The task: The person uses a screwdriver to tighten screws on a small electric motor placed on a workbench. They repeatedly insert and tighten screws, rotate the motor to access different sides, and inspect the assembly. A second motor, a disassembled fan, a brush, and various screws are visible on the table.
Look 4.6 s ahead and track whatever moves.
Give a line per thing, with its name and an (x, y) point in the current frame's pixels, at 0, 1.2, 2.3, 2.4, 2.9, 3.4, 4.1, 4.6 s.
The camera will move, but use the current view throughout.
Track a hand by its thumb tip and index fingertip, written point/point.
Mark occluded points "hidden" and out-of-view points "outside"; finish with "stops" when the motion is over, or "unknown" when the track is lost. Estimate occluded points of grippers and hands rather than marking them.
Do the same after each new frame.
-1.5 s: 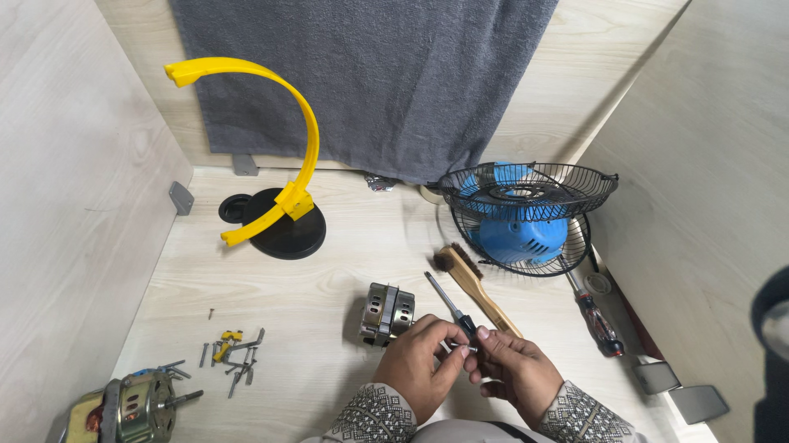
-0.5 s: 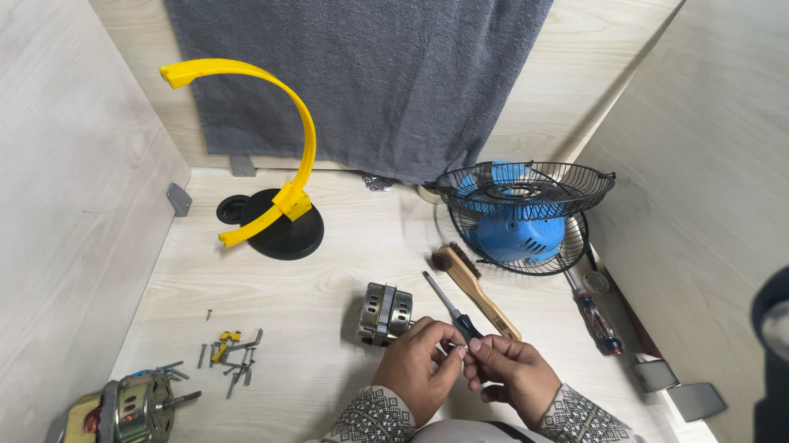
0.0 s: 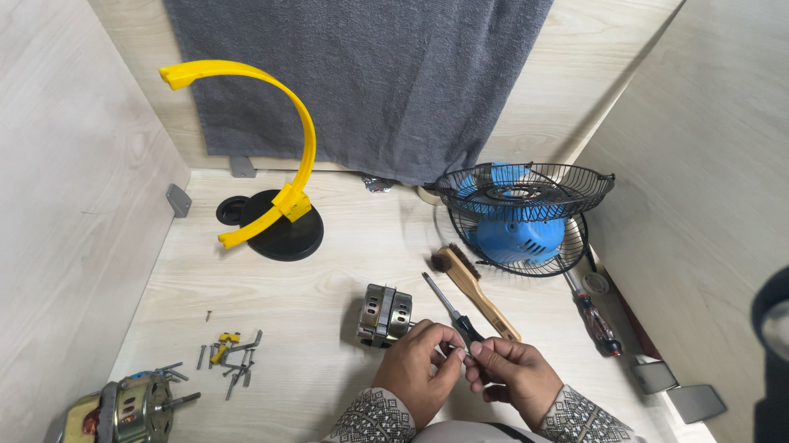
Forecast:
right hand: (477, 349)/(471, 362) (468, 362)/(468, 356) (468, 359)/(469, 357) (479, 342)/(472, 357) (474, 344)/(464, 367) (474, 344)/(465, 367) (475, 348)/(466, 357) (467, 357)/(469, 354)

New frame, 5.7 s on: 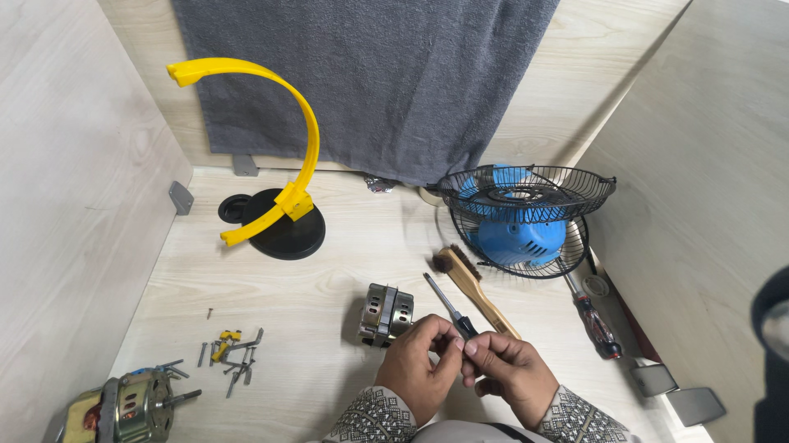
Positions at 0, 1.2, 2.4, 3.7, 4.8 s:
left hand: (461, 344)/(454, 341) (460, 344)/(450, 340) (456, 341)/(446, 352) (459, 341)/(452, 345) (453, 339)/(444, 368)
right hand: (472, 348)/(465, 359) (467, 355)/(471, 349) (468, 364)/(468, 363) (472, 359)/(471, 359) (465, 365)/(463, 358)

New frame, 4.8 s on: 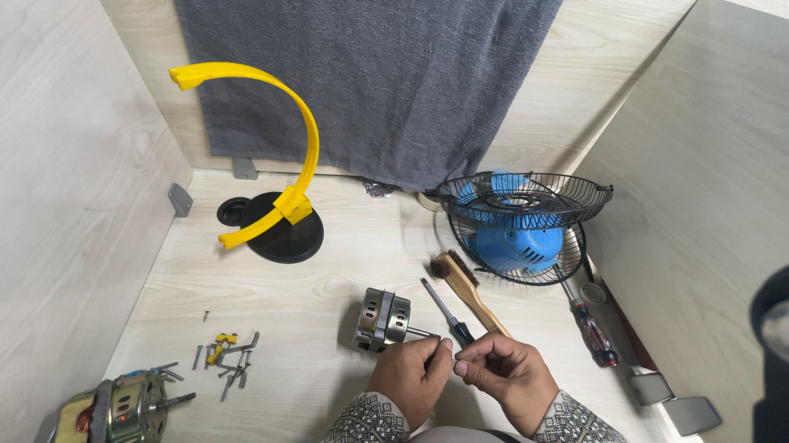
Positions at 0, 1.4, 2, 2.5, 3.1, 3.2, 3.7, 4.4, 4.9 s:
small silver electric motor: (383, 320) (383, 320) (383, 320) (383, 320) (372, 333) (370, 332) (373, 332) (372, 336) (377, 351)
small metal screw: (455, 359) (462, 356) (455, 365) (419, 321) (396, 309) (394, 308) (394, 307) hidden hidden
left hand: (450, 344)/(440, 372) (457, 362)/(455, 351) (420, 345)/(427, 390) (356, 325)/(360, 320) (354, 335)/(358, 308) (353, 333)/(355, 306) (355, 332)/(359, 307) (358, 336)/(361, 310) (358, 320)/(357, 329)
right hand: (462, 370)/(459, 363) (471, 364)/(470, 356) (468, 378)/(467, 372) (430, 318)/(430, 313) (401, 308)/(404, 307) (400, 309)/(402, 308) (399, 307)/(399, 311) (392, 332)/(397, 319) (386, 344)/(397, 335)

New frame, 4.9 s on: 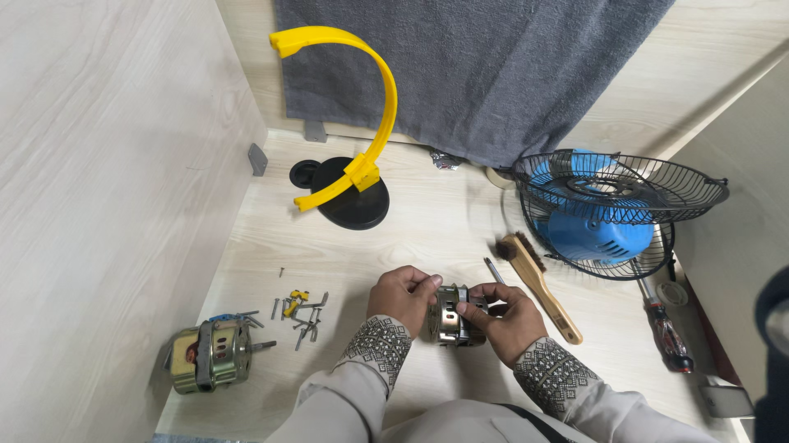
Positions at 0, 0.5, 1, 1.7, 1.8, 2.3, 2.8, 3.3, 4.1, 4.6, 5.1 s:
left hand: (437, 282)/(434, 291) (435, 286)/(439, 285) (449, 295)/(449, 291) (446, 291)/(451, 288) (449, 290)/(453, 286) (447, 292)/(448, 289) (447, 290)/(449, 289) (450, 290)/(442, 292) (447, 301)/(444, 295) stops

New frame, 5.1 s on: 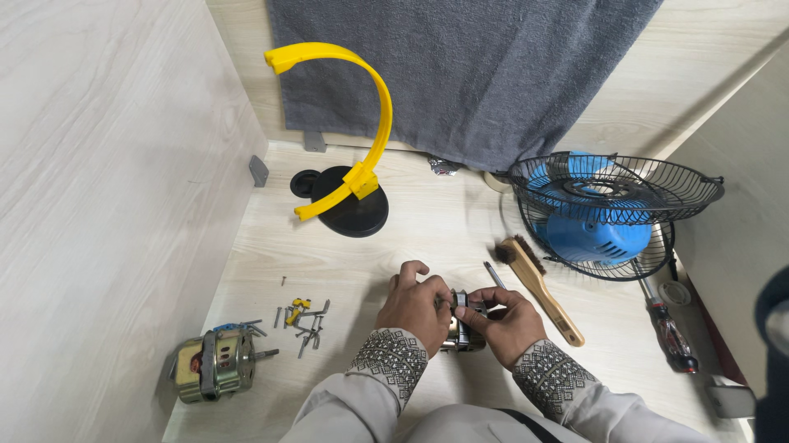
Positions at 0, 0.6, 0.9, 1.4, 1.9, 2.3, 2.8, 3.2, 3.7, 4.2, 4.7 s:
black-handled screwdriver: (496, 277) (496, 277) (496, 277) (496, 277) (496, 277) (496, 277) (554, 327) (580, 377) (585, 378) (612, 378) (580, 359)
left hand: (445, 309)/(445, 303) (443, 311)/(442, 304) (446, 311)/(446, 305) (445, 310)/(447, 296) (443, 311)/(441, 285) (471, 313)/(431, 283) (465, 329)/(453, 281) (469, 335)/(454, 288) (465, 332)/(458, 286) (464, 334)/(461, 287) (463, 336)/(448, 298)
right hand: (460, 313)/(468, 307) (458, 314)/(468, 308) (459, 313)/(468, 308) (459, 314)/(468, 307) (459, 315)/(469, 307) (512, 307)/(524, 288) (553, 337)/(543, 312) (561, 389)/(554, 356) (550, 378)/(539, 347) (555, 374)/(544, 339) (555, 372)/(543, 348)

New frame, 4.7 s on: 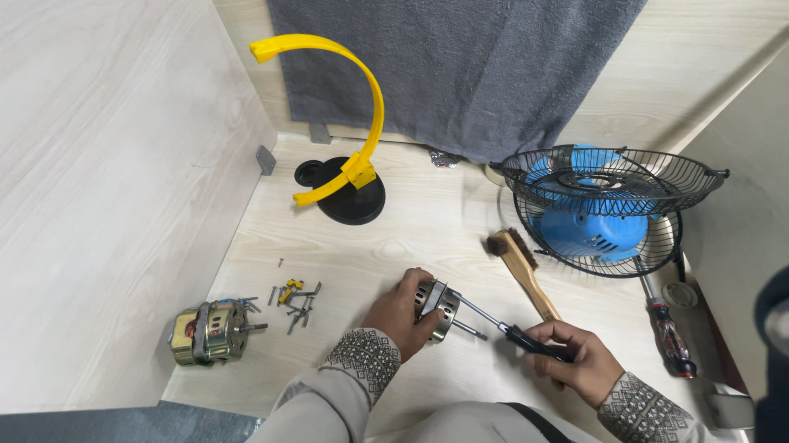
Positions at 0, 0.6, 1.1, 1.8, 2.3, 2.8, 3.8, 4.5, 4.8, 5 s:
small silver electric motor: (435, 309) (418, 307) (421, 312) (422, 310) (421, 307) (422, 308) (431, 302) (425, 296) (433, 296) (428, 291)
black-handled screwdriver: (509, 331) (490, 318) (496, 332) (493, 340) (487, 342) (492, 340) (487, 330) (476, 328) (491, 339) (520, 346)
left hand: (436, 318)/(426, 282) (419, 310)/(415, 284) (423, 315)/(423, 287) (424, 315)/(426, 288) (422, 314)/(424, 287) (424, 315)/(426, 290) (441, 324)/(429, 276) (433, 320)/(421, 277) (440, 322)/(426, 269) (443, 317)/(404, 262)
right hand: (531, 360)/(524, 337) (516, 328)/(512, 327) (526, 340)/(524, 350) (517, 364)/(512, 356) (509, 348)/(507, 364) (504, 367)/(506, 358) (506, 358)/(503, 336) (504, 340)/(496, 357) (509, 355)/(504, 355) (530, 363)/(533, 362)

